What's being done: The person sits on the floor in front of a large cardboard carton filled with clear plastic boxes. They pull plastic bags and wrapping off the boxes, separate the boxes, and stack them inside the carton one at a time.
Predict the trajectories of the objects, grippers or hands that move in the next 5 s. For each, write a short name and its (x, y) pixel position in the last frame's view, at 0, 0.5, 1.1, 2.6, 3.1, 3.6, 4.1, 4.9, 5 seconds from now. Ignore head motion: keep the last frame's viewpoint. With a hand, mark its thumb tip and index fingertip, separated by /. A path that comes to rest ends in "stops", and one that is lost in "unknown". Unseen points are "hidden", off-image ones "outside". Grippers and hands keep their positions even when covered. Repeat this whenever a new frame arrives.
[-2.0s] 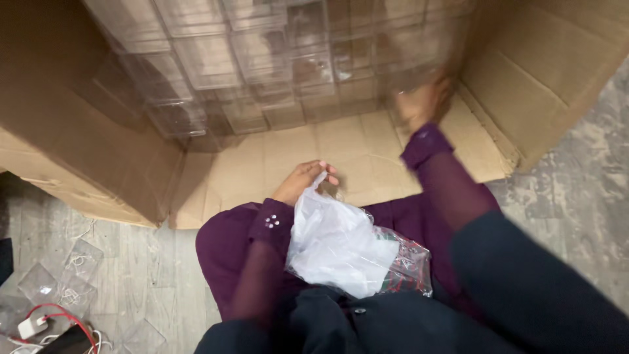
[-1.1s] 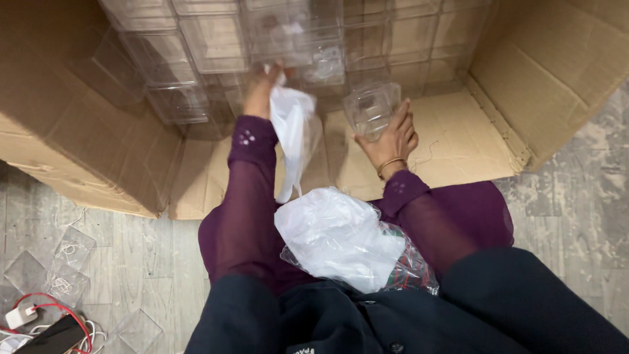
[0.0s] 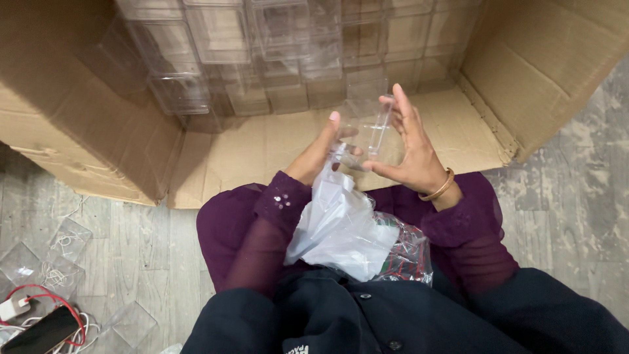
thin white plastic bags: (329, 202) (336, 207) (308, 127) (355, 175) (366, 172) (357, 169) (341, 151) (326, 186) (322, 189)
clear plastic box: (364, 133) (368, 141) (373, 90) stops
clear plastic box: hidden hidden (294, 47) (333, 110) stops
clear plastic box: hidden hidden hidden hidden hidden hidden (330, 62) (337, 133) (330, 143)
clear plastic box: hidden hidden hidden hidden hidden hidden (323, 9) (384, 122) (379, 141)
clear plastic box: hidden hidden hidden hidden hidden hidden outside (446, 118) (436, 144)
left hand: (333, 115)/(358, 134) (342, 121)/(361, 138) (274, 55)/(282, 65) (347, 130)/(342, 122) (366, 127)/(361, 128) (355, 127)/(345, 125) (326, 92)/(327, 91) (322, 148)/(309, 124) (317, 153)/(307, 131)
right hand: (364, 168)/(396, 88) (360, 178)/(388, 99) (362, 113)/(405, 82) (402, 134)/(409, 113) (405, 128)/(411, 116) (406, 124)/(416, 105) outside (451, 139)/(478, 107) (438, 154)/(462, 124)

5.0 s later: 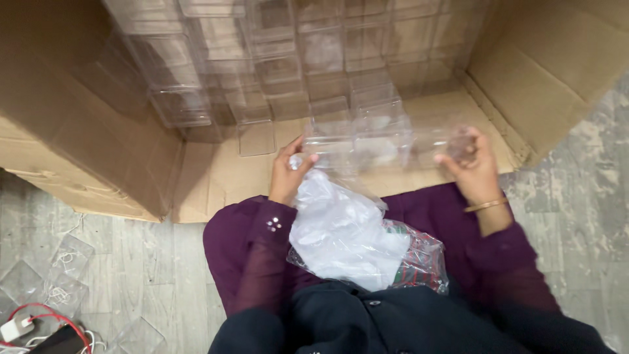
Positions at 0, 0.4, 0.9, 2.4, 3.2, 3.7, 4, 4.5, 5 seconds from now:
thin white plastic bags: (322, 195) (322, 198) (333, 204) (317, 184) (336, 181) (309, 137) (310, 143) (326, 198) (293, 188)
clear plastic box: (329, 148) (330, 157) (341, 167) (286, 133) (340, 126) (343, 134) stops
clear plastic box: (381, 148) (380, 155) (391, 138) stops
clear plastic box: (437, 148) (431, 151) (392, 172) (402, 170) stops
clear plastic box: hidden hidden hidden hidden (280, 72) (282, 69) (289, 72) (290, 123) (298, 129)
clear plastic box: hidden hidden hidden hidden hidden hidden hidden (252, 101) (249, 127)
left hand: (316, 158)/(305, 136) (317, 163)/(301, 140) (330, 166)/(314, 143) (288, 144)/(262, 136) (333, 127)/(311, 103) (274, 77)/(282, 82) (273, 89)/(284, 89) (329, 147)/(310, 126) (279, 139)/(268, 120)
right hand: (439, 157)/(462, 125) (435, 161)/(452, 132) (401, 186)/(412, 154) (327, 143)/(332, 119) (370, 196)/(365, 175) (460, 138)/(474, 121) (458, 137)/(476, 119) (455, 135)/(472, 116) (455, 135)/(469, 117)

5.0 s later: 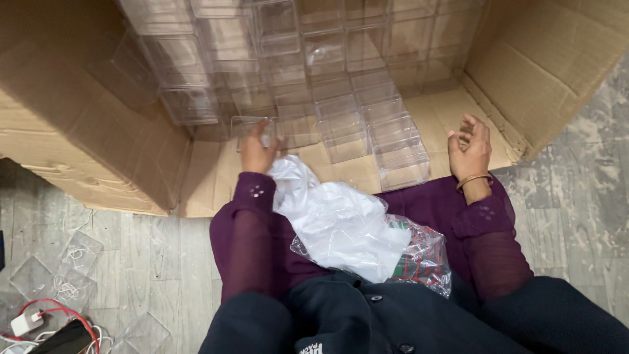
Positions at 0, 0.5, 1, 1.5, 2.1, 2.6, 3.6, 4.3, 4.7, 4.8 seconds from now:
thin white plastic bags: (295, 187) (285, 180) (283, 183) (301, 206) (298, 208) (300, 208) (304, 220) (341, 201) (360, 214) (361, 217)
clear plastic box: (297, 126) (297, 126) (299, 134) (325, 108) hidden hidden hidden (348, 150) stops
clear plastic box: (252, 128) (268, 129) (239, 122) (302, 131) (307, 135) (315, 140) (332, 165) (366, 153) hidden hidden
left hand: (281, 139)/(270, 121) (256, 138)/(247, 126) (230, 132)/(243, 118) (276, 136)/(296, 121) (264, 134)/(299, 123) (282, 137)/(305, 121) (313, 164)/(332, 164) (322, 140)/(339, 139) (362, 160)/(362, 151) (368, 162)/(363, 156)
right hand: (453, 134)/(466, 116) (409, 116)/(414, 94) (300, 156)/(298, 151) (333, 124)/(324, 103) (310, 159)/(321, 113) (319, 178)/(317, 106) (337, 192)/(312, 144) (359, 135)/(356, 119) (379, 161)/(381, 155) (384, 160)/(383, 156)

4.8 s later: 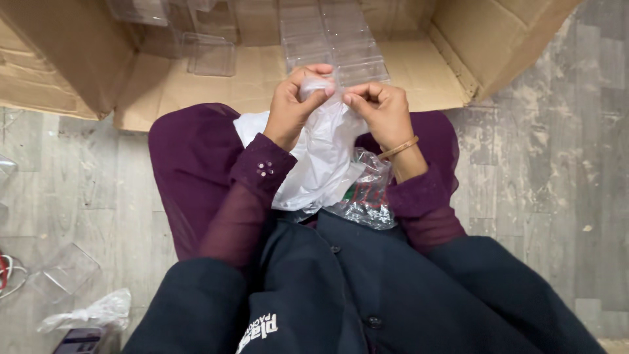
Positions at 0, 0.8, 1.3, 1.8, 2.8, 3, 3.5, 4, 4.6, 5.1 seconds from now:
thin white plastic bags: (319, 152) (324, 168) (322, 175) (324, 180) (329, 179) (329, 178) (335, 168) (332, 175) (213, 143) (229, 155)
clear plastic box: hidden hidden hidden (367, 128) (477, 160) (488, 133) (550, 59) stops
translucent plastic bag: hidden hidden (367, 148) (370, 159) (477, 162) (488, 135) (548, 62) stops
left hand: (330, 91)/(326, 86) (331, 97)/(331, 95) (337, 105)/(328, 112) (337, 113)/(343, 107) (342, 99)/(353, 109) (349, 107)/(356, 107) (342, 94)/(355, 104) (349, 108)/(343, 105) (191, 77)/(196, 75) (214, 83)/(217, 78)
right hand: (347, 97)/(347, 94) (364, 105)/(359, 109) (420, 114)/(412, 120) (397, 102)/(392, 95) (514, 158)/(504, 155) (515, 147)/(509, 144) (367, 124)/(368, 108) (366, 110)/(361, 107) (388, 108)/(385, 104) (386, 110)/(383, 107)

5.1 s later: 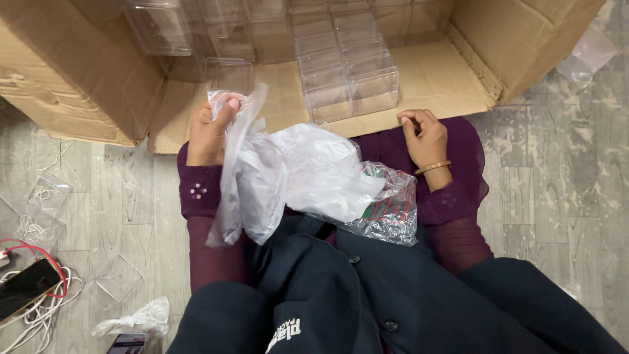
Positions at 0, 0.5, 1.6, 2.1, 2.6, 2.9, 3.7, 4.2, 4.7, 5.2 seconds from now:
thin white plastic bags: (251, 172) (310, 165) (350, 171) (352, 170) (344, 205) (353, 201) (361, 183) (359, 187) (336, 178) (347, 184)
clear plastic box: (374, 90) (374, 90) (374, 90) (376, 94) (395, 144) (396, 142) (542, 90) hidden hidden hidden
clear plastic box: (327, 99) (327, 99) (327, 99) (327, 99) (327, 99) (327, 99) (327, 99) (327, 99) (327, 99) (363, 114)
translucent plastic bag: hidden hidden (376, 134) (382, 115) (394, 157) (394, 160) (545, 89) (602, 30) stops
left hand: (234, 105)/(236, 100) (294, 101)/(293, 86) (344, 102)/(349, 113) (346, 100)/(345, 86) (361, 131)/(366, 125) (371, 121)/(370, 119) (379, 118)/(385, 110) (375, 118)/(380, 116) (325, 111)/(321, 114) (334, 112)/(337, 101)
right hand: (405, 118)/(402, 115) (404, 107)/(400, 102) (383, 124)/(380, 132) (407, 77)/(394, 66) (419, 119)/(415, 115) (424, 121)/(395, 131) (542, 108)/(562, 106) (390, 125)/(390, 119) (393, 98)/(387, 101) (398, 102)/(391, 90)

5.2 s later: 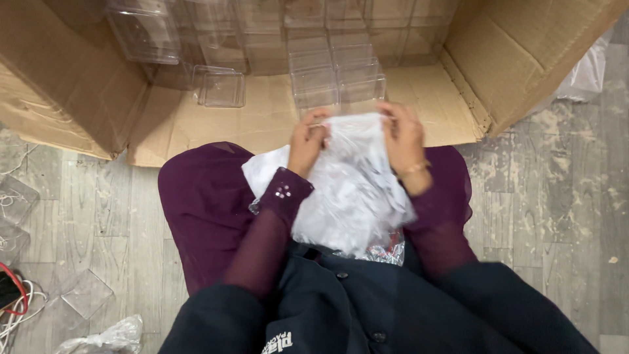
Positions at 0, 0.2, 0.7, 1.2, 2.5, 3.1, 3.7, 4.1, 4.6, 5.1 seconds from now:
thin white plastic bags: (334, 202) (337, 212) (349, 230) (361, 205) (358, 196) (349, 156) (370, 139) (403, 184) (411, 197) (364, 211)
clear plastic box: (361, 87) (361, 87) (361, 87) (361, 87) (361, 87) (361, 87) (365, 101) (387, 149) (386, 157) (376, 207)
clear plastic box: (354, 136) (378, 158) (402, 204) (513, 147) (522, 135) stops
translucent plastic bag: (364, 167) (377, 183) (399, 201) (512, 147) (521, 137) stops
left hand: (324, 128)/(327, 117) (343, 142)/(348, 138) (387, 140)/(386, 139) (353, 117)/(368, 128) (348, 122)/(355, 131) (335, 93)/(332, 109) (335, 101)/(338, 88) (356, 133)/(358, 133) (355, 137)/(357, 135) (378, 128)/(377, 120)
right hand: (388, 123)/(382, 111) (407, 141)/(402, 133) (412, 170)/(392, 173) (546, 158)/(548, 157) (377, 125)/(372, 129) (366, 109)/(357, 107) (393, 95)/(379, 73) (416, 138)/(414, 134) (408, 155)/(407, 149) (399, 161)/(374, 164)

